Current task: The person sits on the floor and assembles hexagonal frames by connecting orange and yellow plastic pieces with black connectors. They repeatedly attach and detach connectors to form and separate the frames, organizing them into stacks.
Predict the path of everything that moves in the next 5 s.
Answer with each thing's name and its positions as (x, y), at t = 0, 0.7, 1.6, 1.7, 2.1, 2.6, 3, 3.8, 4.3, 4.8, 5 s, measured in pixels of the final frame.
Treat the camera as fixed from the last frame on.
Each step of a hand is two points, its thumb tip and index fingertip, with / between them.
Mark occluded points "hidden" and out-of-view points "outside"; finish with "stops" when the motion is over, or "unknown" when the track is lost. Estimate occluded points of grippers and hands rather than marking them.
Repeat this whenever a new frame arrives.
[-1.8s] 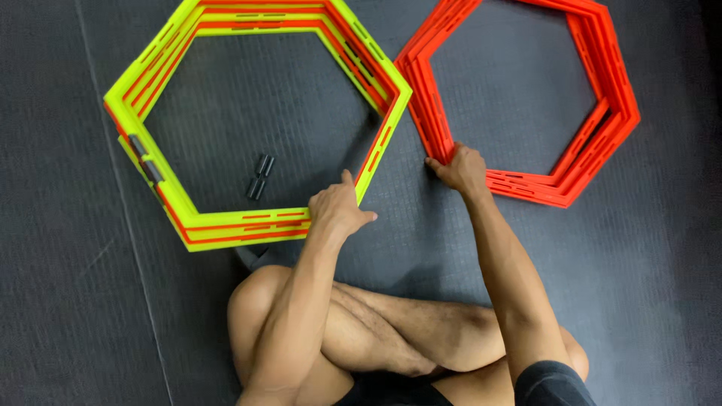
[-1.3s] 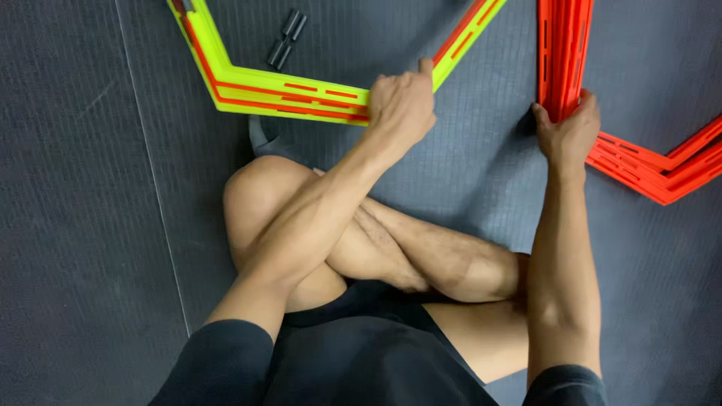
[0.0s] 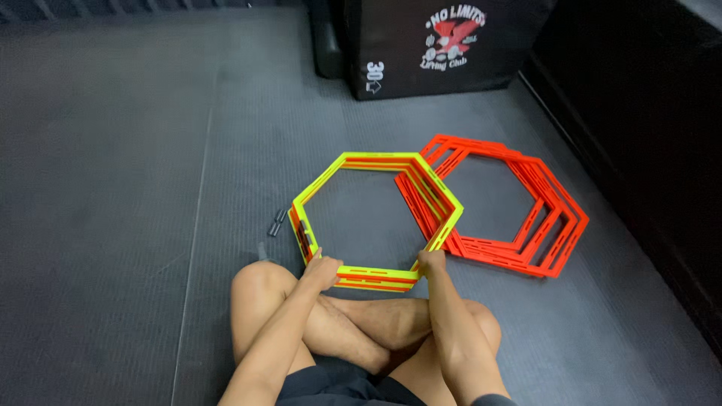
stack of yellow and orange hexagonal frames: (375, 221) (371, 227) (355, 221) (351, 222) (351, 222) (355, 219) stops
yellow hexagonal frame: (377, 214) (374, 217) (360, 206) (357, 203) (356, 202) (345, 162) (191, 203) (289, 200) (353, 176) (359, 175) (368, 174)
left hand: (341, 278)/(341, 265) (339, 258)/(333, 244) (350, 271)/(346, 263) (355, 266)/(347, 258) (358, 258)/(347, 256) (360, 252)/(361, 237) (278, 248)/(276, 245) (345, 270)/(344, 248) (286, 244)/(277, 241) (291, 243)/(284, 239) (287, 224)/(282, 223)
right hand: (415, 254)/(429, 253) (420, 247)/(440, 233) (413, 227)/(427, 236) (412, 225)/(428, 228) (412, 226)/(424, 225) (390, 216)/(391, 197) (389, 229)/(386, 220) (359, 276)/(352, 233) (375, 254)/(360, 243) (381, 252)/(366, 246) (396, 249)/(383, 252)

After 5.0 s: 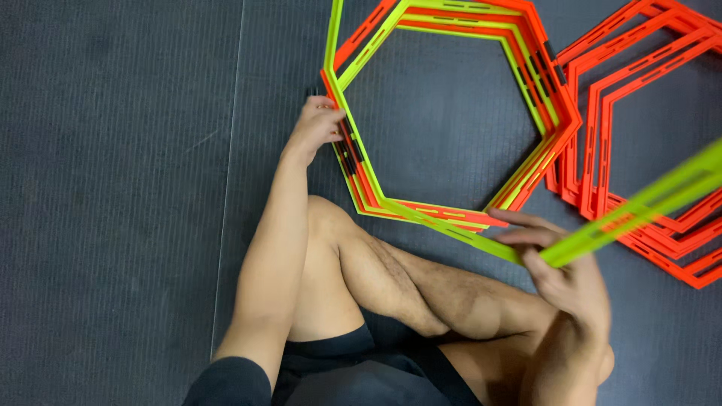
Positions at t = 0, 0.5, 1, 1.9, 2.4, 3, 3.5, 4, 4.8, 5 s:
yellow hexagonal frame: (530, 79) (604, 130) (619, 235) (644, 230) (640, 235) (586, 264) (582, 163) (553, 120) (523, 101) (550, 99)
orange hexagonal frame: (451, 104) (458, 99) (467, 91) (481, 118) (487, 126) (474, 108) (468, 104) (445, 104) (452, 108) (455, 103)
left hand: (347, 115)/(339, 108) (382, 133)/(388, 114) (381, 132)/(397, 138) (408, 177)/(407, 177) (409, 193)/(430, 183) (412, 182)/(401, 166) (386, 148)/(397, 157) (365, 125)/(386, 135) (346, 115)/(384, 120) (340, 117)/(382, 115)
right hand: (521, 245)/(495, 239) (625, 343)/(601, 336) (477, 372)/(476, 351) outside (430, 199)/(464, 155) (415, 115)/(492, 95) (430, 93)/(486, 33) (498, 100)/(513, 36) (586, 235)/(589, 230) (599, 237)/(594, 238)

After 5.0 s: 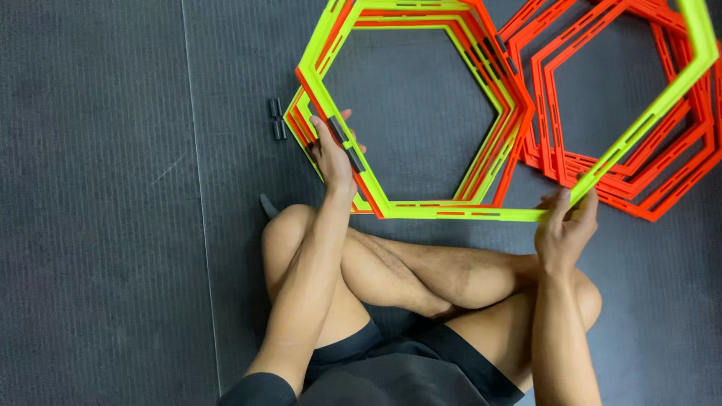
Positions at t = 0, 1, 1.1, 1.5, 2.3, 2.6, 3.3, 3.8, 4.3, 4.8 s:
yellow hexagonal frame: (502, 73) (502, 80) (500, 78) (498, 79) (496, 76) (495, 75) (495, 76) (487, 73) (501, 70) (521, 47)
left hand: (312, 120)/(351, 113) (322, 125)/(342, 115) (321, 125)/(345, 112) (332, 123)/(346, 108) (324, 125)/(341, 112) (325, 125)/(332, 125) (314, 123)/(330, 115) (318, 124)/(332, 114) (311, 118)/(328, 108) (317, 116)/(332, 108)
right hand: (565, 190)/(561, 191) (570, 211)/(578, 217) (574, 210)/(579, 216) (576, 208)/(579, 218) (576, 214)/(578, 220) (572, 215)/(574, 222) (555, 221)/(557, 224) (550, 213)/(549, 217) (525, 217)/(515, 228) (534, 211)/(514, 223)

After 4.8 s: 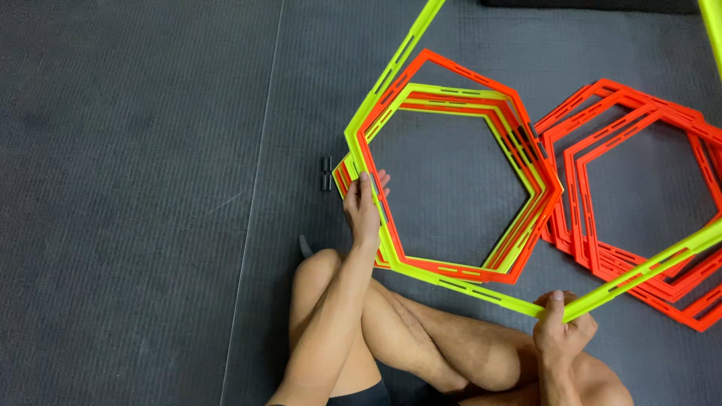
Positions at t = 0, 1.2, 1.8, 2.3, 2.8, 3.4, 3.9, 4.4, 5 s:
yellow hexagonal frame: (547, 141) (551, 135) (541, 130) (567, 151) (585, 174) (572, 179) (581, 180) (576, 190) (497, 159)
orange hexagonal frame: (458, 169) (459, 170) (457, 167) (456, 168) (451, 163) (445, 164) (450, 160) (456, 159) (441, 157)
left hand: (362, 175)/(375, 170) (357, 174)/(372, 177) (359, 175)/(373, 183) (365, 175)/(373, 188) (378, 184)/(386, 194) (377, 187)/(385, 193) (378, 187)/(387, 192) (378, 188)/(387, 190) (386, 184)/(384, 179)
right hand: (559, 292)/(538, 302) (551, 293)/(532, 306) (552, 291)/(535, 298) (673, 318)/(666, 307) unknown

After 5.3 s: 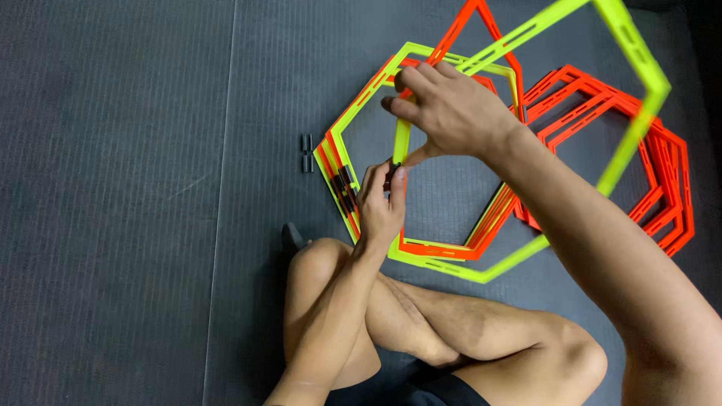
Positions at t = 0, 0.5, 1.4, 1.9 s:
yellow hexagonal frame: (525, 141) (570, 155) (586, 197) (590, 222)
left hand: (400, 172)/(397, 164) (390, 171)/(388, 159) (381, 164)/(392, 172) (384, 165)/(395, 170)
right hand: (399, 172)/(393, 106) (392, 158)/(394, 95) (389, 131)/(396, 97) (399, 112)/(404, 110)

